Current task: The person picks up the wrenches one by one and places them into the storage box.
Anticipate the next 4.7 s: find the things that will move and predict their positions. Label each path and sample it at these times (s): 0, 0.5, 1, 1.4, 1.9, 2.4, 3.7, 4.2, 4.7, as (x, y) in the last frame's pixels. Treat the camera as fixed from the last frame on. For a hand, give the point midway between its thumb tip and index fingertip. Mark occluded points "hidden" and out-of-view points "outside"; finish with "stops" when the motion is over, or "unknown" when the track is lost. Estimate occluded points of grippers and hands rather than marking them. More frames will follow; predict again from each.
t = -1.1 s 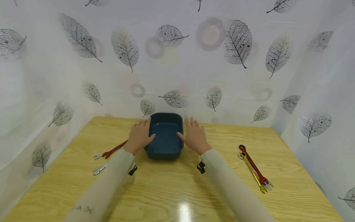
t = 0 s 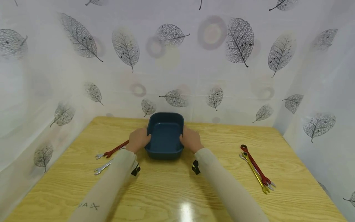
dark blue storage box: (165, 136) (166, 135) (166, 136) (168, 139) (172, 143) (173, 143) (183, 152) (182, 152) (186, 154)
left hand: (148, 135) (147, 136) (148, 137) (150, 139) (153, 143) (152, 152) (157, 146) (149, 155) (156, 144)
right hand: (182, 133) (184, 138) (186, 138) (188, 141) (192, 146) (191, 131) (211, 147) (206, 141) (218, 155)

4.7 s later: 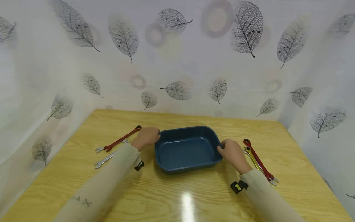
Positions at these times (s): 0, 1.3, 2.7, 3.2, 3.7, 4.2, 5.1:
dark blue storage box: (187, 149) (190, 153) (190, 154) (192, 154) stops
left hand: (157, 139) (163, 133) (162, 135) (160, 139) (163, 137) stops
right hand: (220, 151) (224, 161) (225, 160) (227, 162) (238, 151) (254, 150) (258, 170)

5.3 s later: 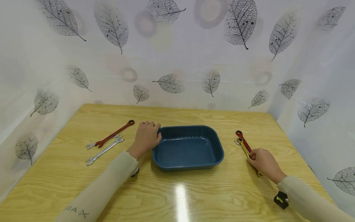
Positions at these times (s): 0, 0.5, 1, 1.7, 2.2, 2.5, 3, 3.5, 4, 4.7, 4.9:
gold wrench: (249, 157) (245, 156) (243, 155) (242, 156) (242, 156) (243, 157) (244, 153) (243, 144) (241, 132) (224, 122) (213, 122)
right hand: (249, 162) (246, 160) (243, 160) (243, 159) (243, 158) (243, 158) (245, 156) (246, 148) (246, 137) (229, 126) (218, 125)

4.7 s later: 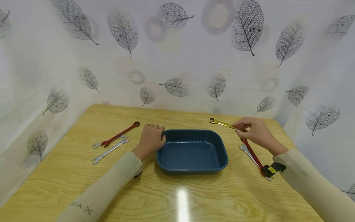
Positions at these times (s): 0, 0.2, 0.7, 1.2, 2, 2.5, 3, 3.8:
gold wrench: (229, 126) (219, 125) (199, 131) (191, 138) (188, 136) (187, 142) (187, 144) (188, 146)
right hand: (234, 130) (224, 129) (205, 133) (195, 139) (192, 137) (188, 142) (190, 145) (189, 146)

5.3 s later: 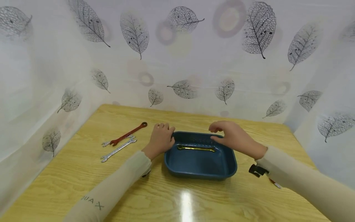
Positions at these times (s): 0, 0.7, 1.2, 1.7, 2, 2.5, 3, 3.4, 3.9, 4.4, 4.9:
right hand: (210, 136) (239, 132) (254, 136) (262, 147) (263, 153) (263, 160) (261, 162) (261, 162) (261, 161) (262, 161) (265, 161)

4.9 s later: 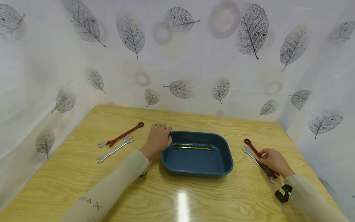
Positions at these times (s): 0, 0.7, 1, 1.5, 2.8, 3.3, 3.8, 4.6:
red wrench: (261, 158) (262, 158) (262, 156) (264, 153) (255, 140) (245, 136) (225, 132) (196, 137)
right hand: (259, 159) (261, 160) (262, 158) (265, 156) (260, 146) (249, 141) (231, 137) (203, 141)

